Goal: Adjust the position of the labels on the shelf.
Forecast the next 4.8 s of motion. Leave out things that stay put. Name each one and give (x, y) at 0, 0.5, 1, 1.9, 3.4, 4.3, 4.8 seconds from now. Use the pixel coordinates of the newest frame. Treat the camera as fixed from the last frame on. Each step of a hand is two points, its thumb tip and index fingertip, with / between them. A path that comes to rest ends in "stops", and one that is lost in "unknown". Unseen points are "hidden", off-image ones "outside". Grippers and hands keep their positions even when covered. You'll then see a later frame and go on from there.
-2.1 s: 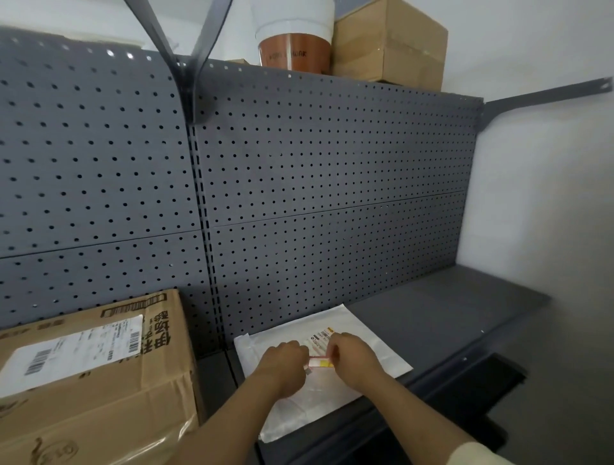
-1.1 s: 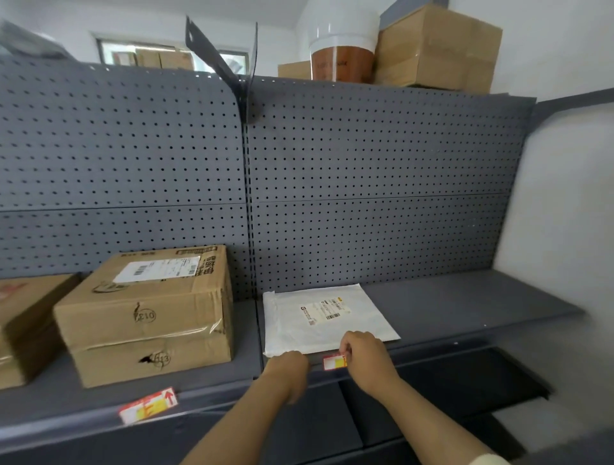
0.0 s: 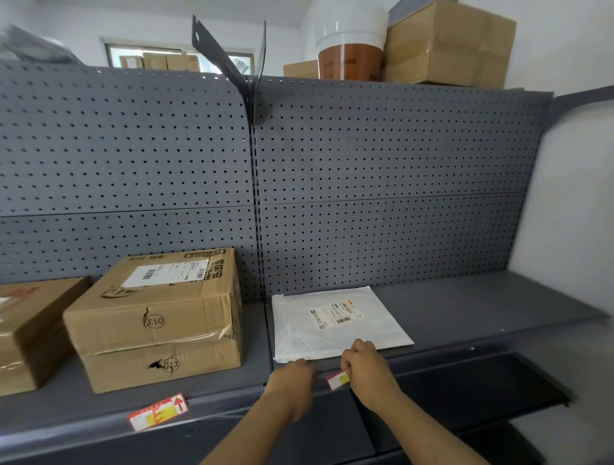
red and yellow label F: (341, 379) (344, 379) (347, 381) (349, 380) (320, 386) stops
red and yellow label E: (157, 412) (157, 412) (157, 412) (157, 412) (154, 415) (169, 416) (163, 419)
left hand: (304, 385)/(311, 372) (301, 375)/(310, 360) (302, 386)/(310, 369) (325, 385)/(333, 364) (125, 441)/(143, 398) (131, 432)/(152, 403) (126, 431)/(149, 405)
right hand: (349, 368)/(341, 360) (355, 361)/(344, 350) (361, 375)/(352, 361) (362, 388)/(349, 364) (166, 427)/(159, 383) outside/(180, 439) outside/(168, 438)

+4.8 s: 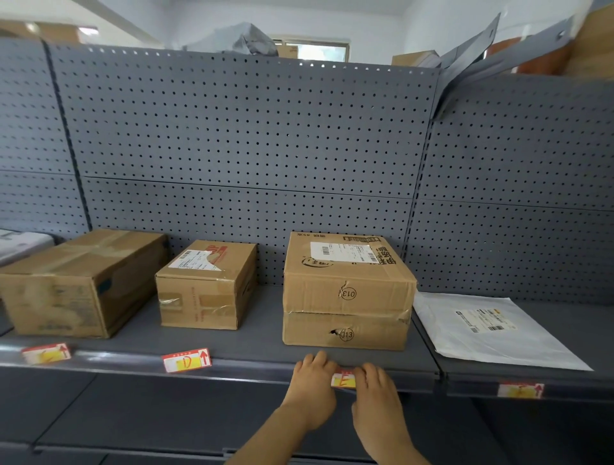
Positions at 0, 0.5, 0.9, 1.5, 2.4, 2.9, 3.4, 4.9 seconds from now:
red and yellow label C: (46, 354) (46, 354) (46, 354) (46, 354) (46, 354) (49, 354) (40, 360) outside
left hand: (327, 382)/(337, 365) (199, 384)/(207, 355) (160, 373)/(175, 343) (153, 375)/(176, 348) (52, 387)/(66, 357) outside/(24, 381) outside/(16, 385) outside
right hand: (359, 447)/(353, 398) (237, 433)/(229, 396) (195, 364)/(198, 329) (195, 398)/(200, 357) (110, 453)/(108, 413) (52, 409)/(61, 366) (38, 422)/(57, 378) outside

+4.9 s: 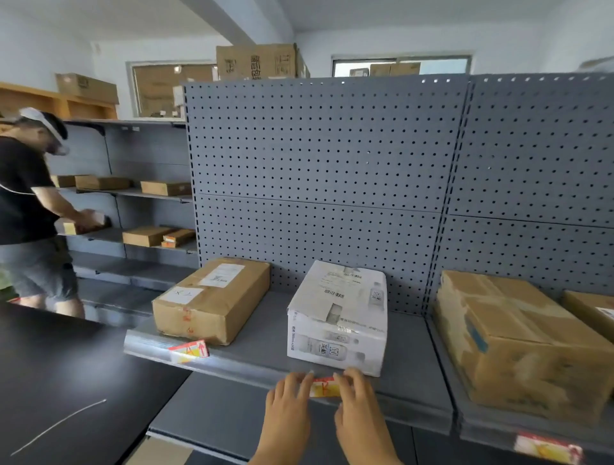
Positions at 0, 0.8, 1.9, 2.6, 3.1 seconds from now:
left hand: (306, 449)/(316, 389) (301, 452)/(321, 403) (164, 378)/(169, 355) (161, 381)/(166, 363) (151, 391)/(168, 365)
right hand: (337, 419)/(329, 379) (342, 447)/(336, 404) (197, 351)/(193, 340) (199, 381)/(193, 368) (199, 397)/(193, 370)

